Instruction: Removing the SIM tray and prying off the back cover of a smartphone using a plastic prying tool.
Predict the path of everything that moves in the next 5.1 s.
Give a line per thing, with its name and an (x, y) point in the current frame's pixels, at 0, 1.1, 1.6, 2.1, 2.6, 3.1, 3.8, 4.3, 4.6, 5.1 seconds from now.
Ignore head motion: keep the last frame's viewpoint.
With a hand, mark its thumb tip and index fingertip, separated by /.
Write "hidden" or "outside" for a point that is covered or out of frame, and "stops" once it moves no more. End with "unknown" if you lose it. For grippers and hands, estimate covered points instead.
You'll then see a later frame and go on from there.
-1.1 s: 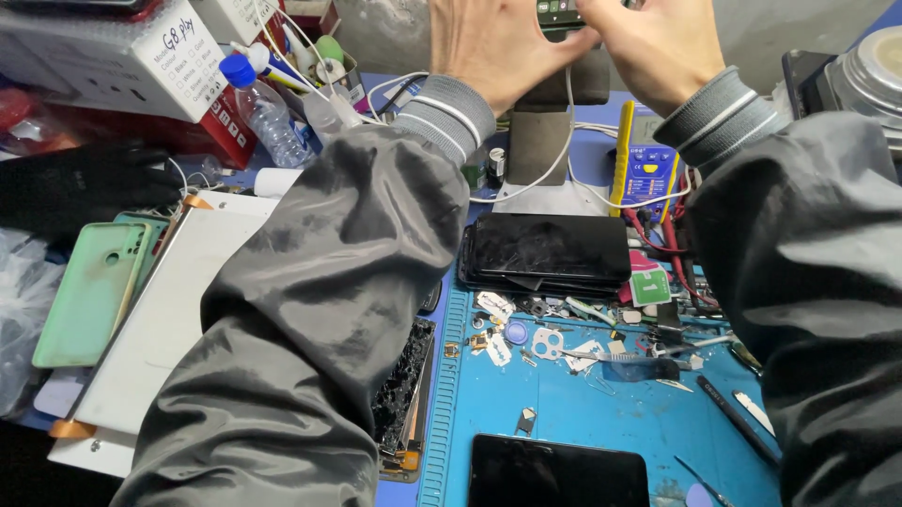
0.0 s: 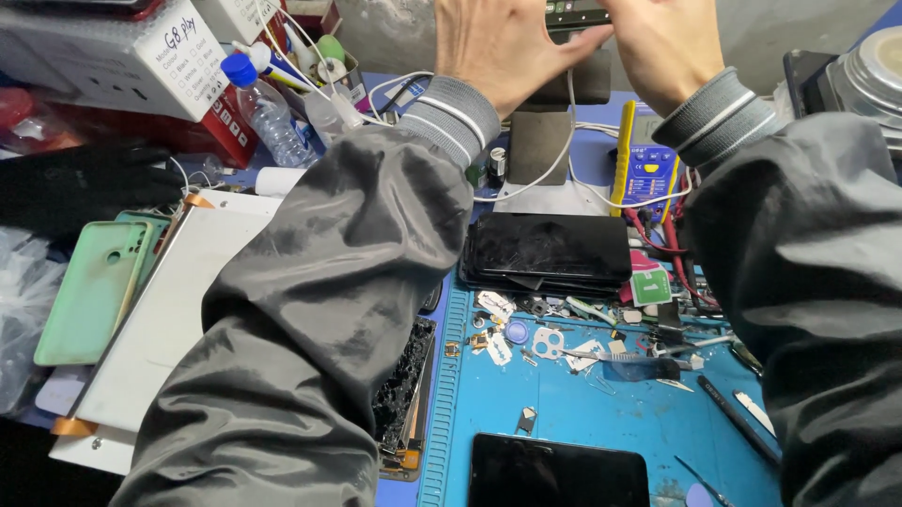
smartphone with lit screen: hidden (568, 13) (576, 12) (579, 8) (583, 6) (598, 13) (588, 11) (585, 14) (570, 17) (564, 20)

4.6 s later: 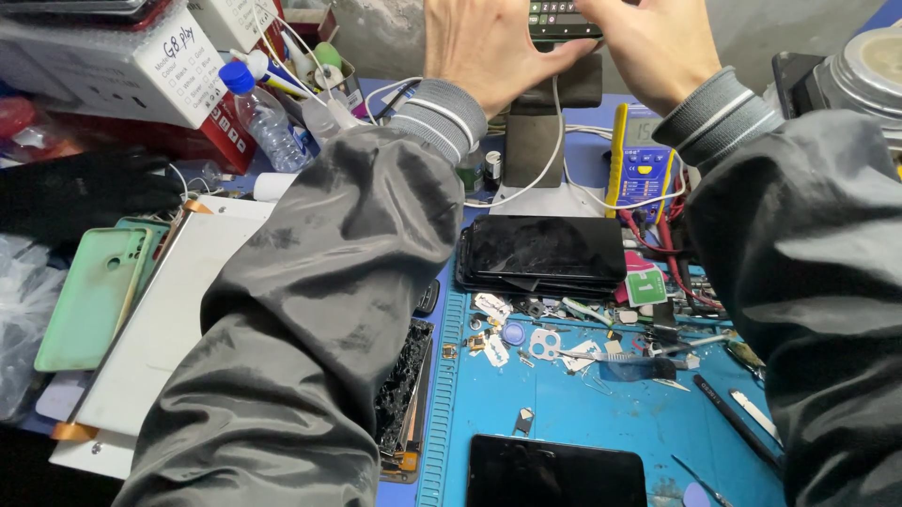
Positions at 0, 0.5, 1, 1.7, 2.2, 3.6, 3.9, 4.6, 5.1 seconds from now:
right hand: (589, 2)/(594, 3) (584, 10)/(593, 4) (582, 6)/(589, 1) (583, 4)/(592, 1) (580, 4)/(591, 2) (610, 11)/(586, 19) (596, 36)/(587, 32) (581, 48)/(571, 12) (590, 22)/(585, 9)

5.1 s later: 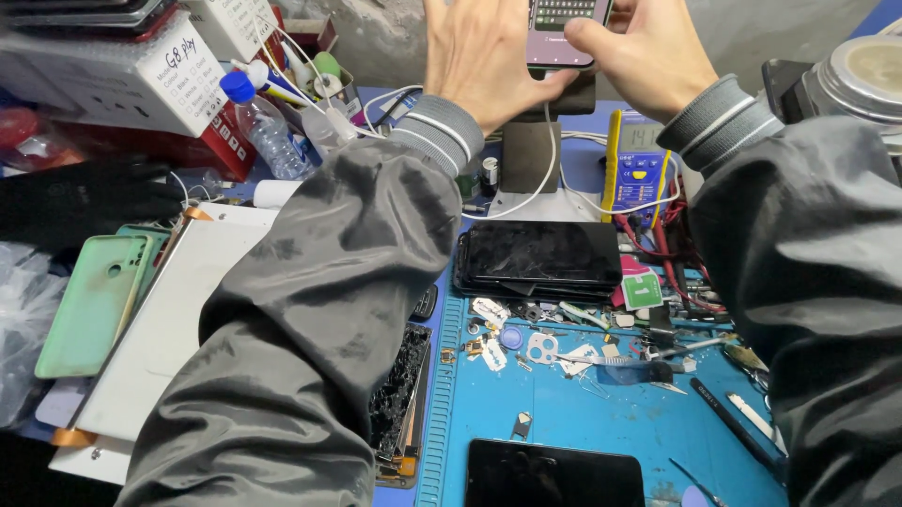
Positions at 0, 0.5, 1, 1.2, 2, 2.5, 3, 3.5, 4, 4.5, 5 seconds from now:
left hand: (573, 58)/(533, 8) (571, 66)/outside (577, 61)/(545, 12) (576, 63)/(544, 13) (575, 61)/(540, 9) (575, 63)/(540, 10) (609, 59)/outside (599, 61)/outside (596, 60)/outside (592, 62)/outside (590, 63)/(548, 6)
right hand: (582, 33)/(577, 20) outside/(576, 2) outside/(607, 13) outside/(605, 11) (592, 8)/(582, 12) outside/(583, 0) outside outside outside outside outside

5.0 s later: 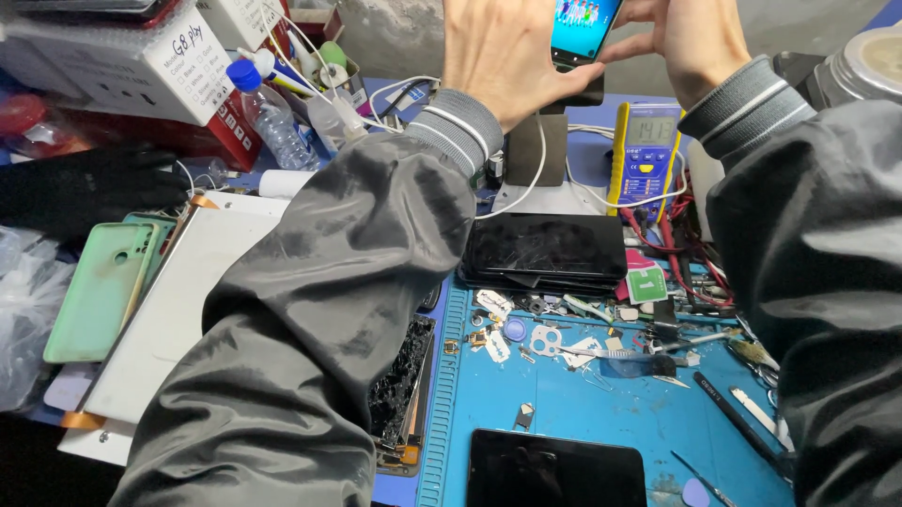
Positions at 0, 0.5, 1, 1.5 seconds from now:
smartphone with lit screen: (582, 28) (576, 31) (561, 26) (561, 32)
left hand: (599, 58)/outside (596, 61)/outside (593, 51)/(539, 17) (596, 64)/(537, 16)
right hand: outside outside (584, 46)/(572, 37) (574, 48)/(569, 39)

